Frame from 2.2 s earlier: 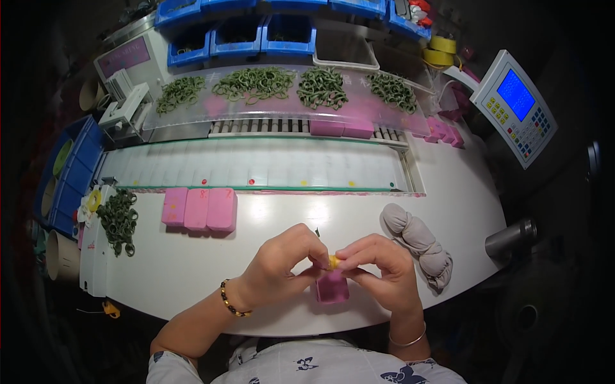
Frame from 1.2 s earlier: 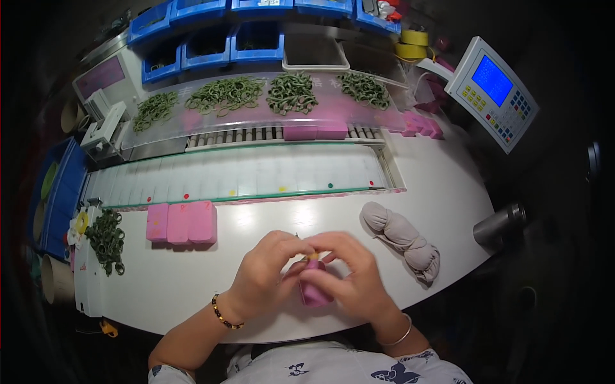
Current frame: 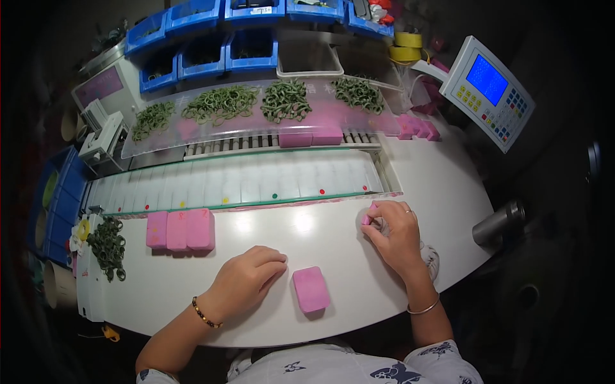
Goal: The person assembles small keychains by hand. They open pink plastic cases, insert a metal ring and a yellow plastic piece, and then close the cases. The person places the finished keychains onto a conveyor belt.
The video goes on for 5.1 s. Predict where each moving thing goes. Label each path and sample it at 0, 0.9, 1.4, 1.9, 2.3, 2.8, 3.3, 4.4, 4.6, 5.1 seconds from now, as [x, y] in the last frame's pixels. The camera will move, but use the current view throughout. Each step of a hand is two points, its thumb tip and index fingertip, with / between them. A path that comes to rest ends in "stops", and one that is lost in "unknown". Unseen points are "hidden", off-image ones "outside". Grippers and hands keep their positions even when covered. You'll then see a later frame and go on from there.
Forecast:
pink rubber mold case: [311, 289] [310, 272] [300, 263] [303, 269] [309, 271] [313, 275] [312, 272] [253, 214] [202, 181] [186, 170]
pink and yellow mold insert: [369, 215] [331, 285] [323, 284] [327, 274] [320, 278] hidden hidden hidden hidden hidden
left hand: [280, 275]/[284, 268] [317, 295]/[295, 269] [293, 278]/[294, 265] [316, 293]/[303, 268] [311, 293]/[304, 273] [314, 306]/[323, 292] [311, 296]/[314, 279] [268, 227]/[252, 209] [217, 188]/[203, 179] [200, 170]/[185, 162]
right hand: [366, 227]/[372, 218] [330, 302]/[339, 264] [315, 300]/[332, 268] [317, 290]/[337, 260] [301, 285]/[322, 261] [302, 291]/[328, 267] [306, 294]/[321, 254] [319, 234]/[318, 226] [324, 229]/[321, 220] [324, 246]/[321, 238]

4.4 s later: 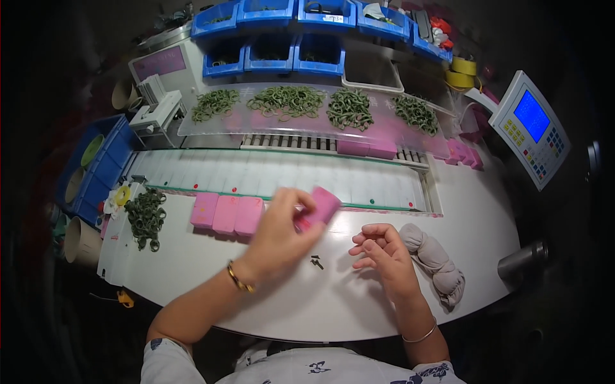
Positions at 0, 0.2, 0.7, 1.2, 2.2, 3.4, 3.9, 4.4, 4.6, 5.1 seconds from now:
pink rubber mold case: [318, 209] [262, 170] [246, 158] [158, 161] [158, 161] [158, 161] [158, 161] [158, 161] [158, 161] hidden
pink rubber mold case: [249, 216] [249, 216] [249, 216] [260, 217] [331, 286] [332, 288] [332, 286] [332, 284] stops
pink and yellow mold insert: hidden hidden hidden hidden hidden [332, 291] [358, 284] [360, 242] stops
green wax ring with stem: hidden hidden hidden hidden hidden [330, 292] [364, 284] [360, 245] stops
knotted grey cloth powder bag: [434, 263] [434, 263] [434, 263] [434, 263] [434, 263] [434, 263] [434, 263] [434, 263] [421, 251] [372, 281]
left hand: [318, 226]/[306, 206] [271, 181]/[258, 169] [256, 160]/[241, 150] [266, 241]/[263, 196] [312, 288]/[325, 273] [327, 319]/[344, 264] [327, 320]/[341, 260] stops
right hand: [365, 241]/[363, 233] [369, 236]/[367, 228] [367, 253]/[365, 245] [358, 282]/[358, 267] [343, 299]/[336, 290] [336, 307]/[358, 268] [341, 283]/[351, 258] [380, 253]/[388, 220] [418, 258]/[417, 228] [350, 302]/[331, 286]

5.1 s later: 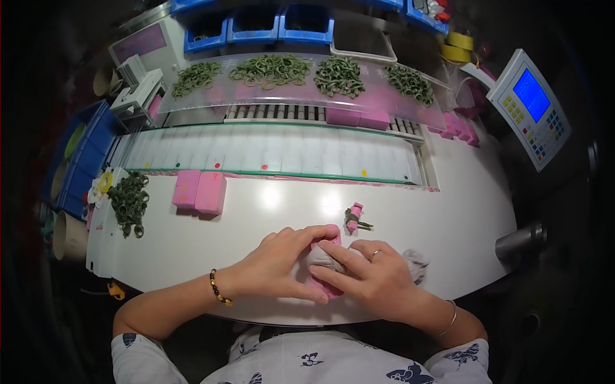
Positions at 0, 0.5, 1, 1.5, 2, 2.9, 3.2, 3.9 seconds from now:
pink rubber mold case: [327, 261] [325, 266] [330, 288] stops
pink and yellow mold insert: [354, 218] [354, 218] [350, 221] [338, 210] [332, 206] [312, 201] [316, 201] [328, 192]
green wax ring with stem: [354, 221] [354, 221] [348, 216] [342, 205] [330, 203] [318, 190] stops
knotted grey cloth powder bag: [365, 259] [385, 247] [428, 223] stops
left hand: [322, 300]/[331, 231] [322, 303]/[333, 240] [322, 317]/[330, 313] [338, 225]/[336, 205] [329, 220]/[331, 199] [328, 195]/[318, 189] [329, 192]/[318, 187] [331, 190]/[317, 187]
right hand: [343, 281]/[321, 265] [379, 261]/[363, 248] [355, 220]/[349, 207] [352, 213]/[357, 202] [338, 210]/[341, 206] [341, 185]/[335, 192] stops

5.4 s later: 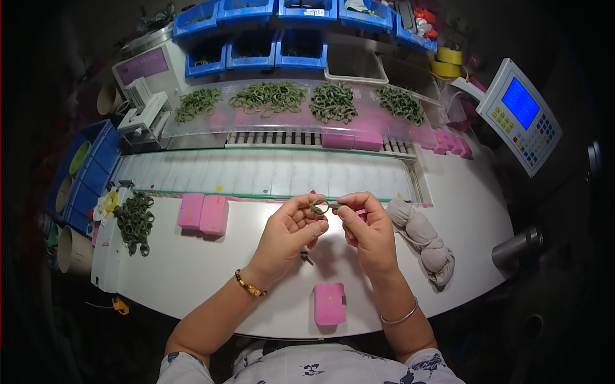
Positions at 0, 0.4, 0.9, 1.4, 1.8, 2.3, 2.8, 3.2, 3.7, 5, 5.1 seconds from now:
pink and yellow mold insert: [360, 215] [350, 220] [356, 207] [343, 218] [341, 246] [339, 252] [405, 197] [405, 217] stops
green wax ring with stem: [320, 206] [306, 211] [199, 59] hidden hidden hidden hidden hidden hidden hidden hidden
left hand: [320, 217]/[321, 200] [304, 222]/[307, 201] [212, 77]/[194, 72] [319, 222]/[323, 195] [334, 255]/[338, 237] [338, 269]/[343, 257] [327, 264]/[340, 244] [307, 264]/[315, 247] [298, 274]/[309, 263] [279, 339]/[283, 338] [297, 335]/[302, 328]
right hand: [338, 210]/[337, 203] [331, 220]/[331, 205] [357, 216]/[358, 200] [351, 222]/[342, 213] [347, 245]/[334, 232] [334, 273]/[336, 238] [388, 216]/[391, 196] [403, 227]/[405, 211] [399, 222]/[402, 209] [395, 225]/[409, 206] [394, 228]/[408, 205]

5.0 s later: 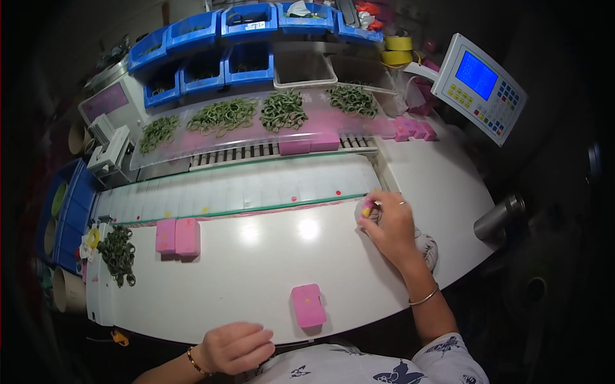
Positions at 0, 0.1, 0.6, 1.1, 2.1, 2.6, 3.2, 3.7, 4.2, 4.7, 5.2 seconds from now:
pink rubber mold case: [309, 305] [309, 305] [313, 292] [303, 269] [292, 270] [288, 269] [292, 268] [302, 267] [307, 263] [313, 252] [197, 192]
pink and yellow mold insert: [367, 210] [368, 210] [366, 253] [315, 281] [306, 278] [303, 276] hidden hidden hidden hidden hidden
left hand: [268, 347]/[270, 345] [284, 341]/[286, 333] [316, 309]/[312, 288] [308, 285]/[290, 274] [282, 265]/[279, 251] [284, 267]/[283, 253] [309, 272]/[297, 248] [301, 272]/[301, 247] [309, 278]/[312, 254] [306, 271]/[295, 245] [211, 202]/[199, 193]
right hand: [364, 219]/[374, 198] [364, 222]/[374, 198] [354, 270]/[366, 232] [306, 296]/[320, 258] [303, 285]/[313, 263] [301, 287]/[309, 261] [308, 280]/[311, 253] [325, 286]/[317, 247] [317, 281]/[322, 260] [324, 257]/[332, 247] [322, 278]/[325, 259]

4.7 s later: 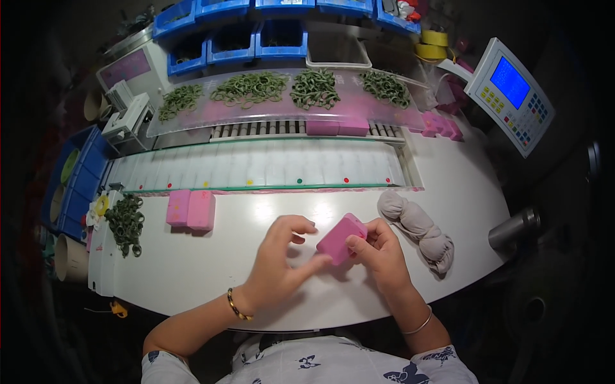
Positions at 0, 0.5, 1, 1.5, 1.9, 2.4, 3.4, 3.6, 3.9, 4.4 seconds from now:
pink rubber mold case: [341, 239] [216, 164] [172, 154] [145, 160] [145, 160] [145, 160] [145, 160] [145, 160] [145, 160] hidden
pink rubber mold case: [201, 210] [201, 210] [201, 210] [242, 220] [310, 260] [306, 252] [307, 254] stops
pink insert with green ring: hidden hidden hidden hidden hidden hidden [311, 274] [312, 283] [346, 207] [341, 213]
knotted grey cloth powder bag: [417, 230] [417, 230] [417, 230] [417, 230] [417, 230] [417, 230] [417, 230] [417, 230] [417, 230] [402, 218]
left hand: [322, 258]/[314, 229] [228, 176]/[217, 166] [187, 155]/[171, 142] [255, 234]/[248, 208] [309, 276]/[312, 241] [289, 251]/[296, 241] [311, 288]/[318, 243] [311, 290]/[319, 241] [308, 292]/[320, 233] [309, 293]/[320, 230]
right hand: [342, 245]/[350, 235] [336, 266]/[341, 247] [348, 261]/[349, 252] [337, 273]/[341, 255] [330, 272]/[319, 255] [328, 271]/[317, 258] [316, 286]/[312, 264] [314, 287]/[311, 270] [342, 219]/[344, 204] [406, 227]/[398, 200]

